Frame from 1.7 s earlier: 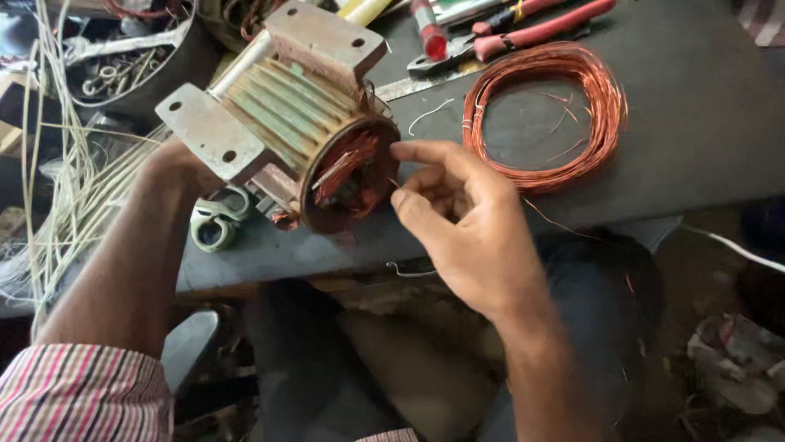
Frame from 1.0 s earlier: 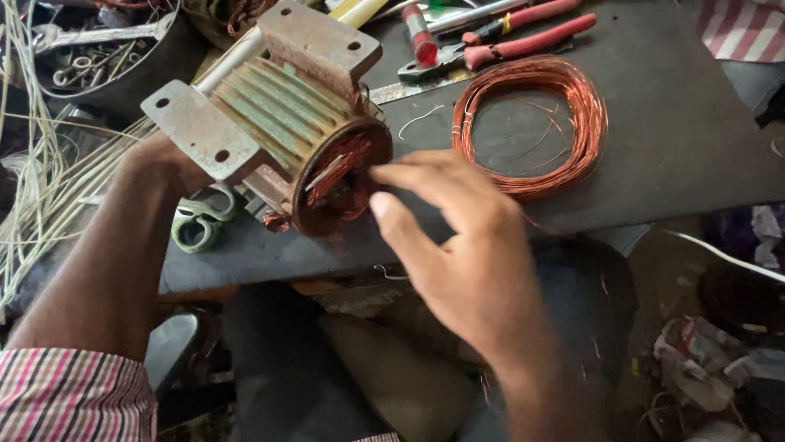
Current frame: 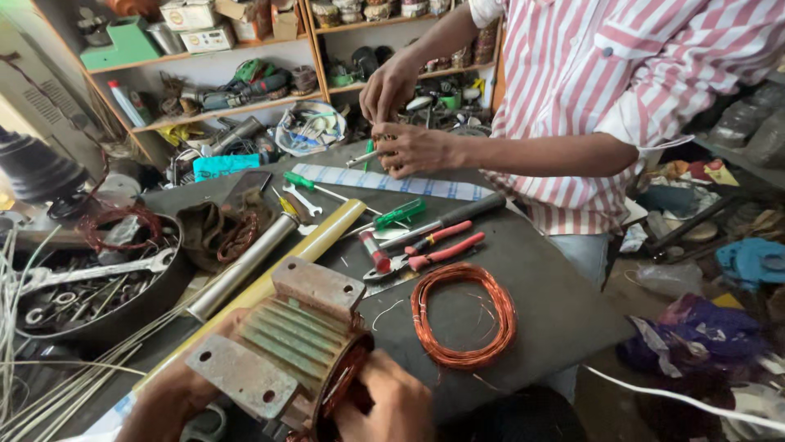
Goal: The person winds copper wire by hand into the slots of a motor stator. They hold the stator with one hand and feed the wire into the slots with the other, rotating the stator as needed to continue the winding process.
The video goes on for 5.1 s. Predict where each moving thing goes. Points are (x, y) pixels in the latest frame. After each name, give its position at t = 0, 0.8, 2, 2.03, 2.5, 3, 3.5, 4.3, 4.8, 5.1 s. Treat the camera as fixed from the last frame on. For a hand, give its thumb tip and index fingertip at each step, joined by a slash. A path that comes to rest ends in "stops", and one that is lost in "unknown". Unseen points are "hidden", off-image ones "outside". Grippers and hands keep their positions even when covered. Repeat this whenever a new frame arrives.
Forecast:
rusty finned motor stator with copper windings: (292, 350) (305, 327) (344, 303) (339, 306) (311, 315) (305, 313) (310, 308) (304, 311) stops
left hand: (256, 347)/(264, 338) (279, 318)/(292, 302) (288, 343)/(290, 331) (287, 342)/(290, 332) (276, 321)/(285, 307) (264, 317)/(274, 297) (278, 310)/(280, 295) (239, 328)/(257, 310) (267, 305)/(265, 277) (272, 302)/(265, 273)
right hand: (329, 387)/(340, 358) (368, 367)/(356, 355) (416, 347)/(413, 346) (418, 342)/(417, 341) (390, 305)/(410, 247) (338, 369)/(368, 275) (359, 336)/(377, 293) (344, 356)/(373, 290) (349, 349)/(374, 279) (344, 341)/(369, 282)

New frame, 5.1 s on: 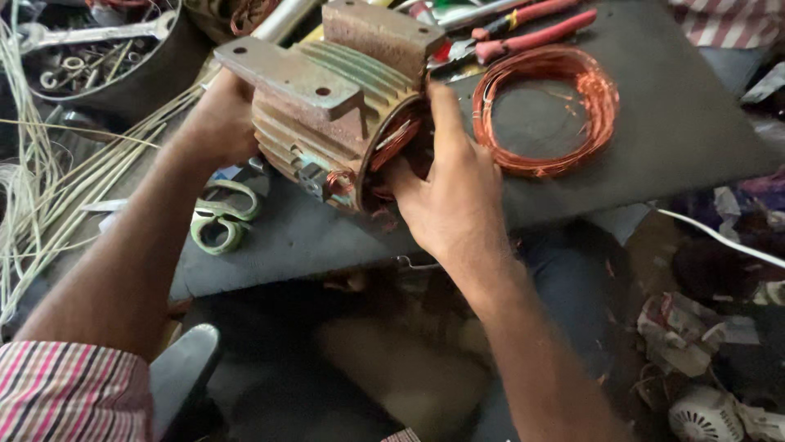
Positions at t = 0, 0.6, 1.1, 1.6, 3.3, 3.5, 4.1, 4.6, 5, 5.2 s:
rusty finned motor stator with copper windings: (337, 110) (347, 107) (375, 69) (443, 55) (368, 105) (361, 108) (345, 116) (330, 120) stops
left hand: (302, 107)/(293, 71) (310, 94)/(322, 99) (282, 57)/(318, 60) (480, 71)/outside (348, 141)/(297, 116) (324, 146)/(279, 116) (294, 148)/(251, 116) (279, 159)/(239, 119) (272, 146)/(231, 113) (281, 136)/(233, 107)
right hand: (383, 150)/(420, 79) (429, 173)/(432, 124) (411, 149)/(420, 111) (449, 181)/(456, 146) unknown

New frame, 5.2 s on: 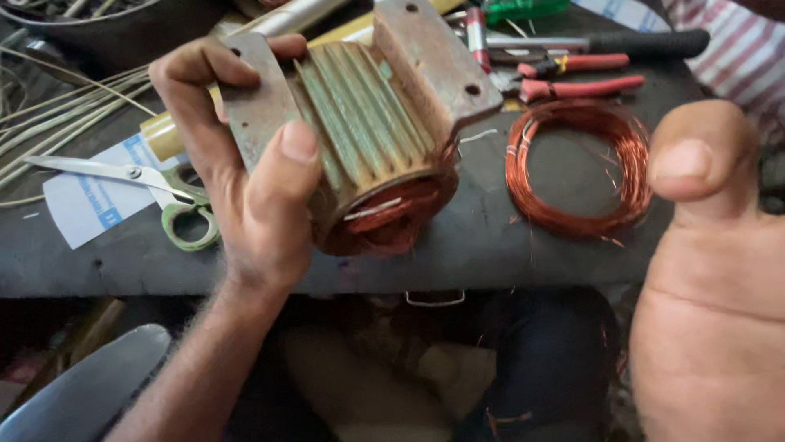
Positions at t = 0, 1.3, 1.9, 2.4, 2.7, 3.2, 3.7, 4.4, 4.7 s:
rusty finned motor stator with copper windings: (358, 125) (386, 104) (368, 109) (373, 108) (377, 105) (370, 107) (376, 119) (377, 110) (375, 107)
left hand: (306, 137)/(250, 89) (307, 119)/(317, 109) (312, 103)/(320, 85) (332, 117)/(333, 109) (333, 101)/(339, 99) (323, 107)/(333, 99) (340, 90)/(354, 72) (330, 101)/(341, 87) (330, 103)/(343, 89)
right hand: (655, 141)/(645, 93) (412, 214)/(419, 171) (426, 210)/(433, 157) (435, 205)/(429, 159) (445, 205)/(433, 170) (413, 179)/(402, 200) (407, 176)/(396, 183) (414, 177)/(404, 177) (411, 175)/(402, 169)

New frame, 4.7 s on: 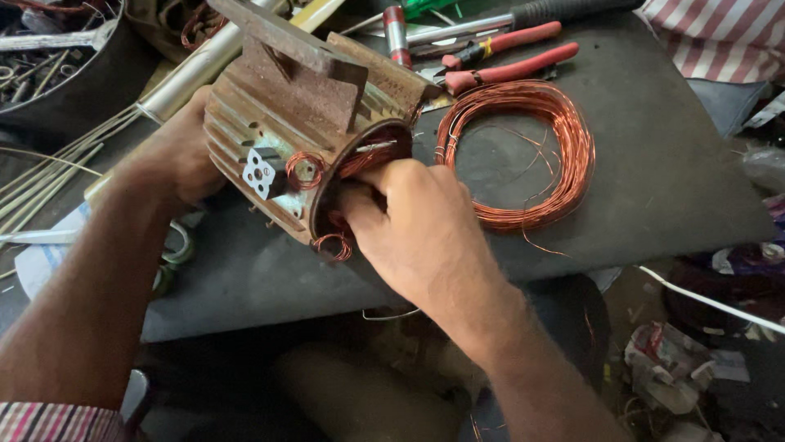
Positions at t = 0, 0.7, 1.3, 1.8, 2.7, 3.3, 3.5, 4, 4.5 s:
rusty finned motor stator with copper windings: (313, 125) (308, 126) (338, 101) (315, 142) (339, 126) stops
left hand: (275, 127)/(290, 110) (274, 135)/(291, 100) (287, 102)/(306, 93) (282, 136)/(299, 113) (297, 137)/(305, 141) (301, 142)/(315, 141) (299, 142)/(315, 133) (302, 143)/(307, 140) (294, 136)/(305, 141)
right hand: (346, 190)/(344, 183) (341, 189)/(334, 178) (394, 173)/(381, 155) (365, 217)/(367, 186) (349, 225)/(395, 220) (376, 243)/(417, 224) (365, 241)/(402, 219) (365, 246)/(408, 230) (371, 238)/(422, 239)

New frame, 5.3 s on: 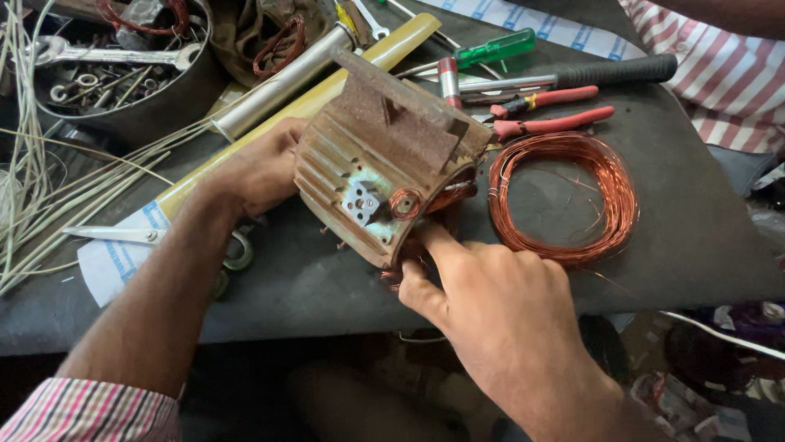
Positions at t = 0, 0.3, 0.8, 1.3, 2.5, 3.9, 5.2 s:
rusty finned motor stator with copper windings: (388, 163) (389, 162) (385, 162) (383, 162) (366, 154) (375, 156) (379, 154)
left hand: (342, 168)/(344, 172) (344, 154)/(344, 167) (337, 162)/(345, 168) (340, 155)/(348, 165) (321, 154)/(327, 147) (336, 149)/(342, 148) (338, 148)/(346, 148)
right hand: (399, 273)/(431, 254) (403, 268)/(429, 242) (407, 274)/(442, 271) (401, 276)/(448, 272) (422, 237)/(438, 202) (418, 250)/(426, 203) (398, 253)/(409, 218)

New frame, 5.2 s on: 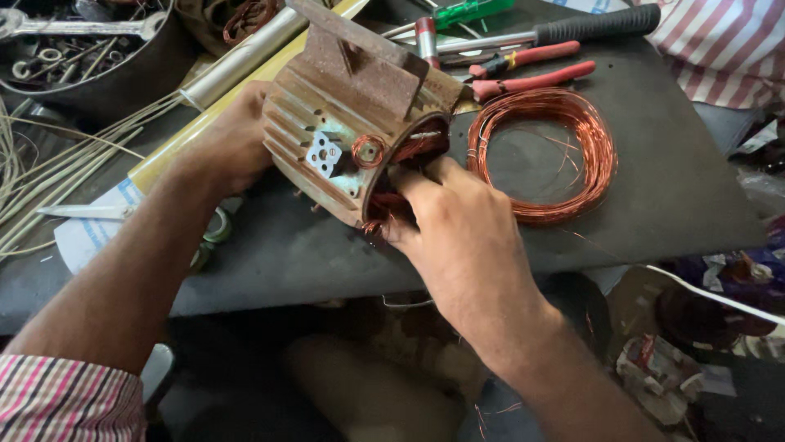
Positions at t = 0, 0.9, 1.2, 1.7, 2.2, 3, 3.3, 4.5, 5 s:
rusty finned motor stator with copper windings: (359, 123) (352, 117) (357, 119) (361, 125) (365, 127) (362, 128) (358, 129) (336, 141) (348, 136)
left hand: (319, 120)/(327, 120) (312, 120)/(321, 112) (313, 116)/(321, 126) (316, 113)/(327, 129) (324, 122)/(331, 126) (316, 129)/(324, 128) (314, 141)/(320, 132) (246, 126)/(254, 116) (248, 118)/(267, 108)
right hand: (381, 221)/(391, 185) (380, 227)/(401, 204) (391, 234)/(420, 217) (407, 228)/(398, 188) (405, 239)/(419, 206) (397, 243)/(437, 234) (397, 235)/(430, 226) (387, 259)/(389, 205) (408, 243)/(410, 187)

